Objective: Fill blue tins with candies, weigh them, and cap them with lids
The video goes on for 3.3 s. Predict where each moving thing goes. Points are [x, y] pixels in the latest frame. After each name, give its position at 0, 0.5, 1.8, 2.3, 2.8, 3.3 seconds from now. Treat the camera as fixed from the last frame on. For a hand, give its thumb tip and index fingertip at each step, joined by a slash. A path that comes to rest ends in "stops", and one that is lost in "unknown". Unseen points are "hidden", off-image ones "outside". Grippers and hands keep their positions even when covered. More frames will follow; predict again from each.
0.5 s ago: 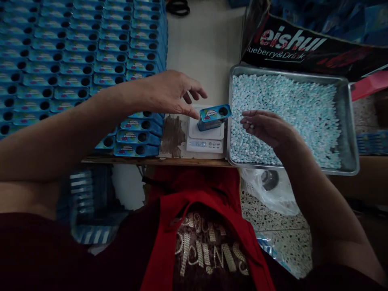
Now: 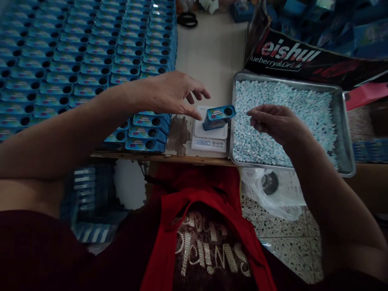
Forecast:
pinch of pale candies: [250, 116] [230, 103] hidden hidden hidden hidden
left hand: [210, 119]/[209, 100] [202, 122]/[208, 102] [177, 165]/[175, 137] [197, 150]/[195, 138] [201, 142]/[191, 126] [202, 144]/[194, 130]
right hand: [245, 114]/[250, 117] [228, 99]/[231, 102] [201, 153]/[196, 146] [215, 152]/[214, 139] stops

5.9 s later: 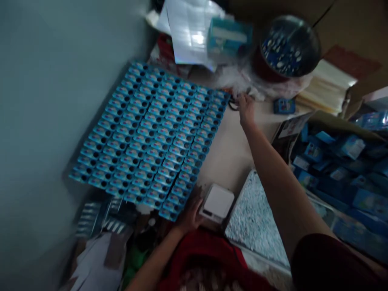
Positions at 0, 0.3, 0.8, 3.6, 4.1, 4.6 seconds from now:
white digital scale: [217, 203] [217, 203] [214, 204] hidden hidden [264, 124]
left hand: [201, 219]/[202, 200] [205, 215]/[201, 198] [209, 212]/[197, 207] unknown
right hand: [233, 96]/[227, 102] [245, 184]/[242, 182] [217, 193]/[219, 187] [213, 161]/[213, 151] unknown

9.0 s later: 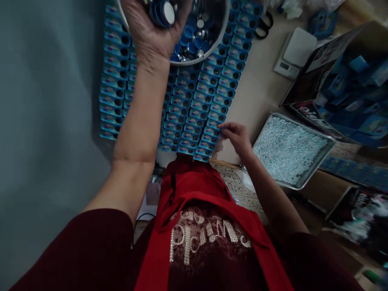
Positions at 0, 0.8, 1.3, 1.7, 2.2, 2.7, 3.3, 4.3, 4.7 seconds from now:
handful of blue lids: [161, 11] [183, 155] [189, 155] [194, 156] [196, 143] [182, 144] [194, 143] [195, 138] [198, 135]
left hand: outside [179, 148]/[183, 144] [189, 149]/[192, 143] [195, 149]/[199, 142] [197, 134]/[202, 130] [180, 134]/[185, 129] [194, 133]/[199, 131] [196, 130]/[201, 127] [200, 126]/[203, 124]
right hand: [220, 131]/[217, 128] [208, 154]/[211, 152] [193, 152]/[190, 150] [199, 153]/[194, 148] [203, 137]/[201, 131] [212, 151]/[211, 150] [202, 142]/[192, 140] [208, 136]/[202, 132] unknown

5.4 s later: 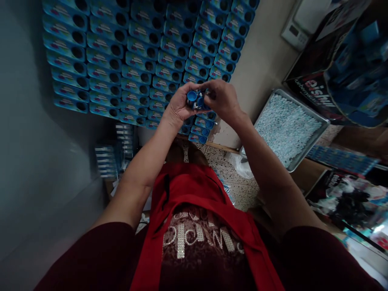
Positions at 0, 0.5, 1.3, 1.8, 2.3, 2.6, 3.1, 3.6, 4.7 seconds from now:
handful of blue lids: [196, 99] [199, 102] [190, 107] [197, 107] [190, 102] [181, 98] [174, 108] [173, 109] [193, 104]
left hand: [199, 86]/[205, 85] [200, 89]/[207, 84] [192, 99]/[200, 93] [198, 97]/[206, 90] [189, 85]/[196, 80] [178, 82]/[188, 76] [169, 93]/[176, 86] [167, 92]/[172, 81] [191, 89]/[198, 82]
right hand: [205, 97]/[199, 89] [206, 90]/[205, 86] [213, 114]/[215, 108] [208, 99]/[209, 100] [216, 106]/[216, 105] [210, 97]/[218, 97] [219, 116]/[217, 114] [220, 124]/[217, 120] [219, 95]/[224, 93]

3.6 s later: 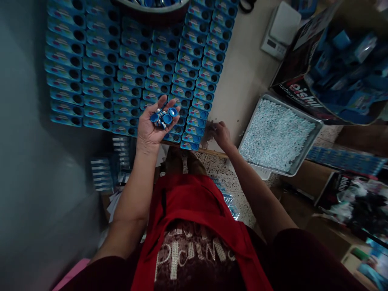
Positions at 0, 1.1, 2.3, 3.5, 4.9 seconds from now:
handful of blue lids: [164, 118] [183, 113] [186, 105] [182, 102] [171, 107]
left hand: [156, 103]/[161, 93] [179, 99]/[185, 92] [181, 91]/[190, 85] [174, 82]/[182, 76] [167, 94]/[176, 85]
right hand: [213, 131]/[210, 127] [209, 103]/[213, 101] [207, 91]/[213, 91] [207, 87]/[208, 82] [187, 55]/[192, 59]

